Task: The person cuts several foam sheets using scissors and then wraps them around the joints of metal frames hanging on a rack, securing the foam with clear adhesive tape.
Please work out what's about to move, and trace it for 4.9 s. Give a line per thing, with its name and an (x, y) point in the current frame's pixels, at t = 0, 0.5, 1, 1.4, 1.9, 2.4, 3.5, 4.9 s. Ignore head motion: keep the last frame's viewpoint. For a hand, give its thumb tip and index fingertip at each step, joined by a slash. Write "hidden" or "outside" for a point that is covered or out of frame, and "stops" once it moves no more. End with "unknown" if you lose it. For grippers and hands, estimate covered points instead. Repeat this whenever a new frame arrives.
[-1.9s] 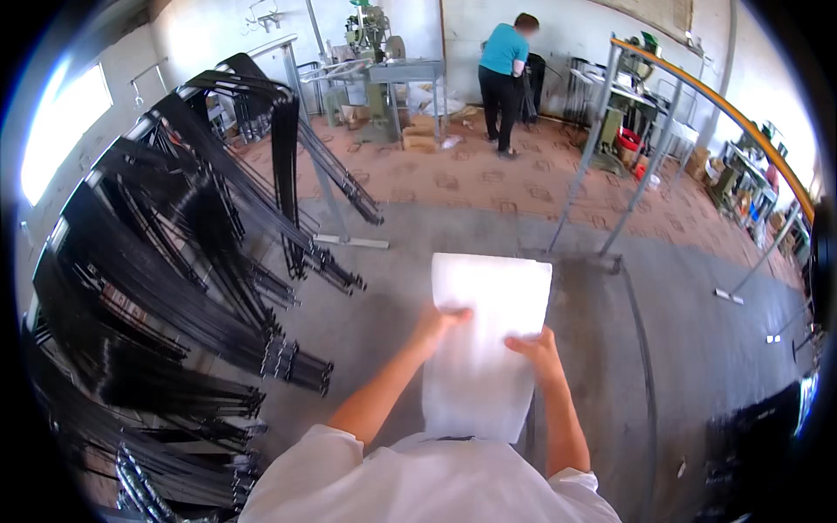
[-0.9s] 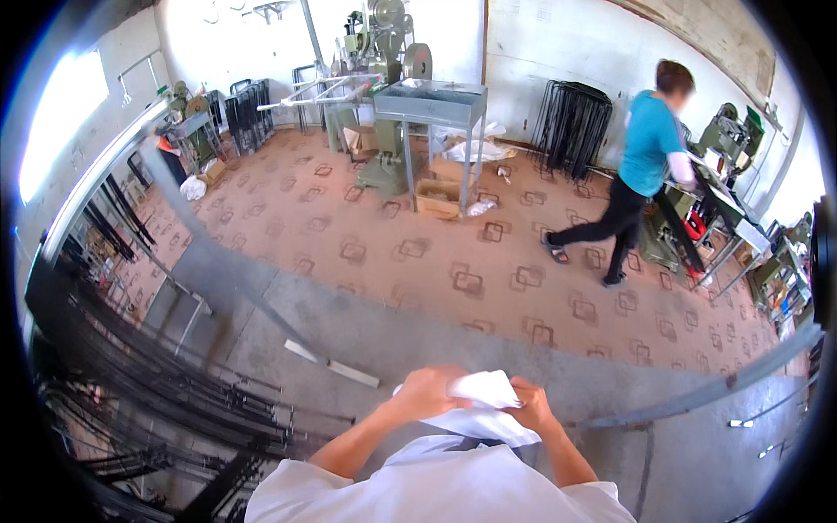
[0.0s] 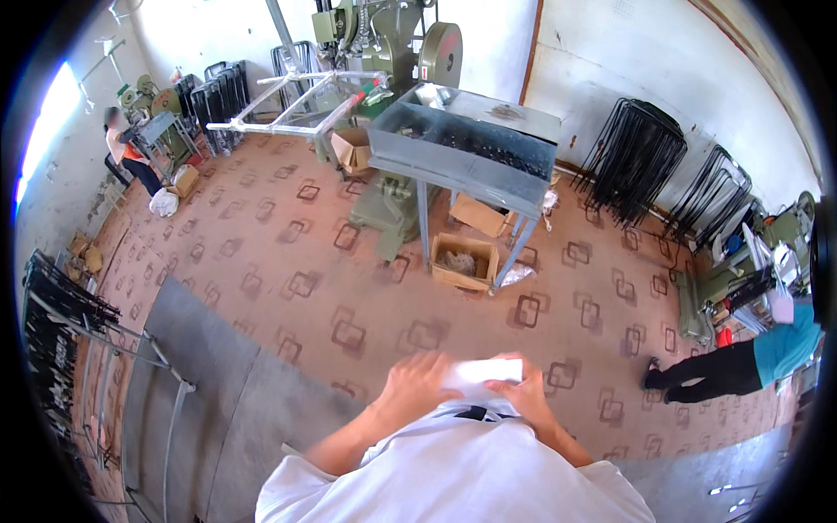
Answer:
white foam sheet bundle: (481, 377) (423, 241) (414, 137) (411, 131) (385, 124) (388, 132) (389, 122) (404, 125)
scissors with red and yellow handles: hidden hidden (417, 104) (417, 104) (422, 88) (428, 72) (445, 102) (442, 123)
left hand: (461, 387)/(451, 363) (408, 252)/(398, 245) (382, 128)/(382, 133) (398, 132)/(394, 129) (373, 126)/(368, 123) (369, 123)/(369, 130) (376, 108)/(381, 112) (400, 113)/(410, 108)
right hand: (484, 386)/(492, 365) (439, 246)/(441, 233) (434, 142)/(436, 139) (452, 97)/(444, 104) (407, 126)/(408, 130) (429, 75)/(428, 73) (445, 113)/(440, 117) (435, 133)/(435, 139)

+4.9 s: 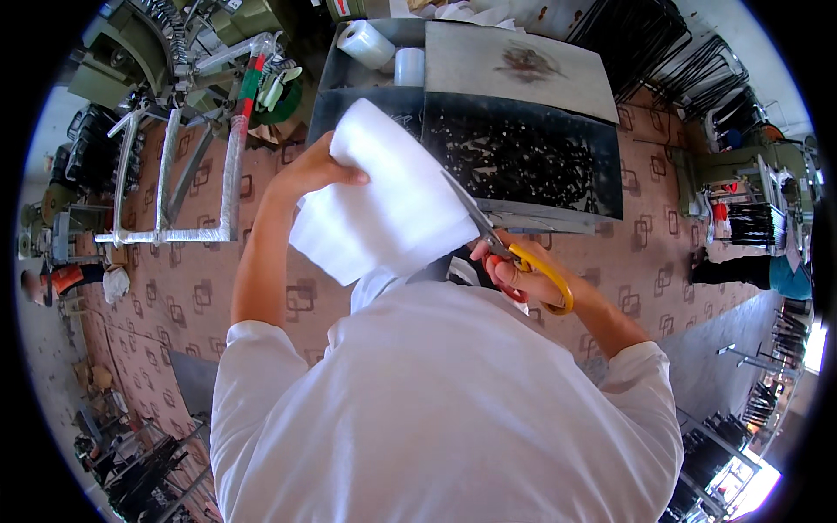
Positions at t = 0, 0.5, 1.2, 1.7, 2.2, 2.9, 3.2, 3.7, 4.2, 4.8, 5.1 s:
white foam sheet bundle: (383, 199) (399, 204) (394, 204) (396, 213) (400, 219) (415, 226) (416, 235) (398, 227) (392, 170) (357, 145) (323, 140)
scissors with red and yellow handles: (500, 246) (513, 259) (504, 251) (501, 245) (510, 248) (518, 257) (515, 250) (510, 229) (519, 161) (495, 175) (486, 170)
left hand: (367, 182)/(370, 137) (392, 180)/(387, 130) (391, 171)/(396, 124) (395, 181)/(401, 143) (409, 181)/(413, 146) (424, 200)/(433, 177) (431, 218)/(448, 188) (433, 212)/(438, 193) (364, 154)/(366, 116) (340, 161)/(350, 134) (329, 166)/(340, 136)
right hand: (490, 271)/(482, 260) (495, 275)/(488, 270) (496, 258)/(485, 269) (500, 255)/(481, 250) (499, 258)/(493, 253) (509, 271)/(496, 245) (502, 276)/(492, 250) (519, 249)/(498, 247) (519, 163)/(519, 142) (513, 183)/(507, 151) (504, 187)/(492, 163)

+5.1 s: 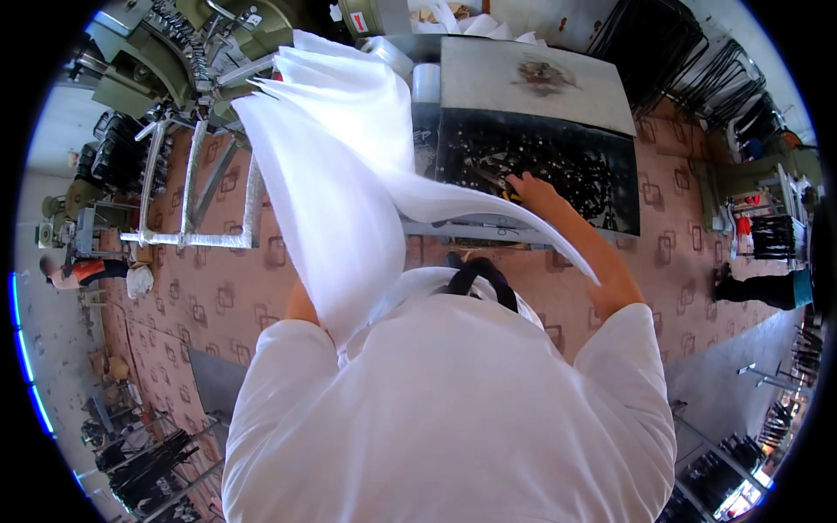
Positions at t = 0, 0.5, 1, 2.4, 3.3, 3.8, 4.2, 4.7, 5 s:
white foam sheet bundle: (343, 154) (316, 120) (317, 119) (290, 227) (323, 258) (319, 268) (319, 168) (333, 31) (417, 63)
scissors with red and yellow handles: (505, 186) (590, 165) (510, 217) (463, 239) (488, 230) (471, 219) (558, 164) (575, 148) (598, 133)
left hand: (348, 179)/(359, 151) (283, 120)/(280, 81) (254, 141)/(250, 109) (227, 204)/(224, 207) (251, 239)/(267, 246) (262, 250)/(264, 255) (296, 173)/(291, 167) (302, 54)/(302, 42) outside
right hand: (522, 203)/(511, 179) (600, 204)/(559, 164) (547, 290)/(462, 253) (487, 227)/(427, 286) (506, 193)/(440, 249) (505, 189)/(448, 268) (567, 164)/(535, 164) (560, 164)/(544, 143) (595, 159)/(585, 125)

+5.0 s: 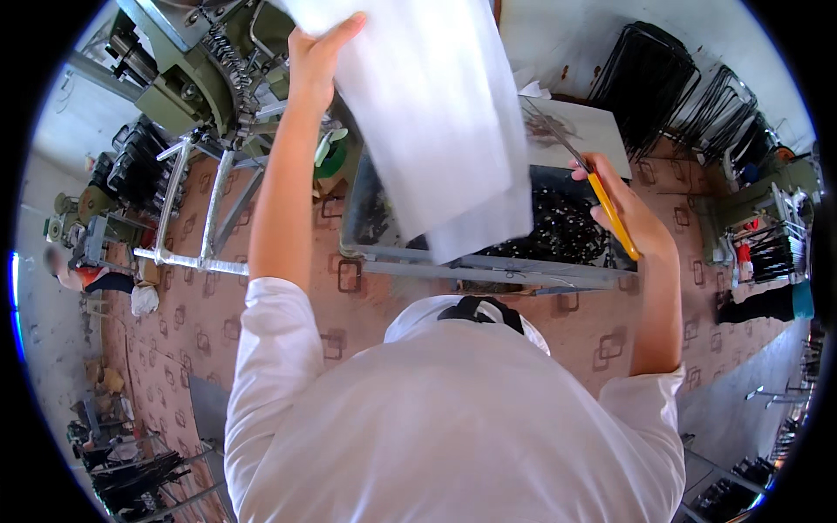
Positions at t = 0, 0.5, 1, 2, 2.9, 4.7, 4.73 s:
white foam sheet bundle: (438, 118) (453, 138) (460, 191) (470, 211) (480, 207) (537, 173) (537, 172)
scissors with red and yellow handles: (591, 177) (583, 175) (578, 226) (555, 278) (539, 251) (555, 202) (554, 201)
left hand: (363, 21)/(353, 7) (432, 43)/(428, 36) (452, 130)/(456, 136) (498, 148)/(497, 143) (508, 147)/(510, 137) (569, 116)/(567, 99) (569, 116)/(568, 99)
right hand: (589, 200)/(580, 170) (597, 210)/(567, 187) (576, 231)/(566, 234) (558, 295)/(540, 288) (531, 266)/(531, 268) (553, 217)/(544, 209) (553, 215)/(545, 207)

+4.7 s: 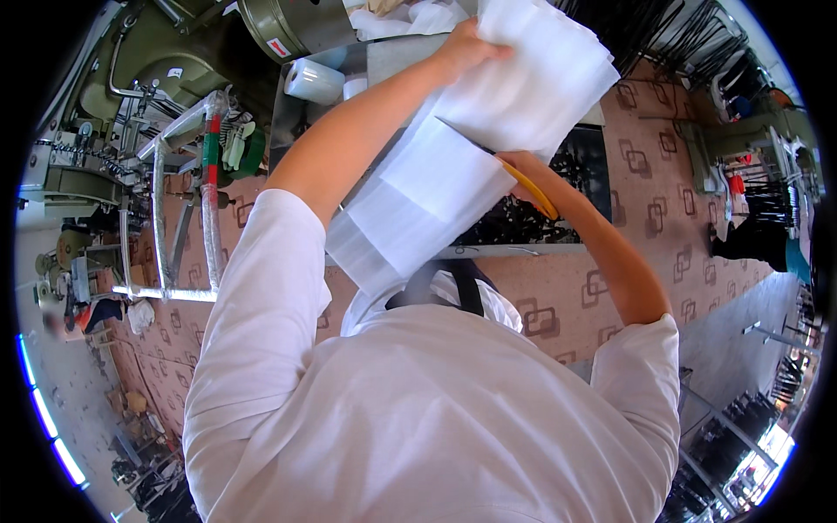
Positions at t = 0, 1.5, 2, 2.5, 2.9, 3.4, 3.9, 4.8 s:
white foam sheet bundle: (477, 131) (402, 131) (397, 231) (311, 328) (307, 475) outside outside outside
scissors with red and yellow handles: (504, 165) (517, 188) (479, 147) (325, 117) hidden hidden hidden hidden
left hand: (513, 55)/(511, 32) (361, 93)/(371, 83) (385, 223)/(365, 202) (318, 360)/(296, 333) (336, 458)/(311, 450) (363, 522)/outside outside outside
right hand: (502, 182)/(493, 173) (519, 195)/(516, 172) (488, 153)/(479, 121) (310, 124)/(315, 115) (307, 512)/(276, 480) outside outside outside

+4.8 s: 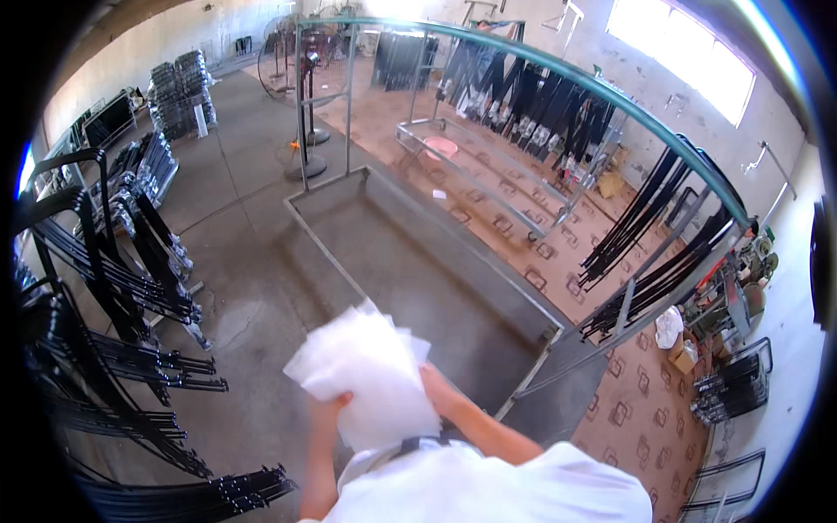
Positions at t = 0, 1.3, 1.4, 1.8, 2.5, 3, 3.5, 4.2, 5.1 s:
white foam sheet bundle: (366, 373) (341, 219) (354, 208) (406, 136) (386, 130) (403, 133) (428, 138) (442, 139) (443, 149)
left hand: (353, 397)/(334, 374) (338, 204)/(331, 205) (349, 196)/(345, 196) (400, 129)/(403, 125) (385, 120)/(383, 123) (405, 121)/(402, 126) (430, 128)/(428, 131) (439, 135)/(439, 138) (425, 150)/(428, 152)
right hand: (404, 359)/(390, 368) (398, 204)/(395, 208) (402, 185)/(400, 191) (429, 116)/(427, 126) (427, 108)/(427, 111) (410, 127)/(413, 129) (438, 133)/(437, 139) (454, 146)/(455, 152) (437, 210)/(436, 216)

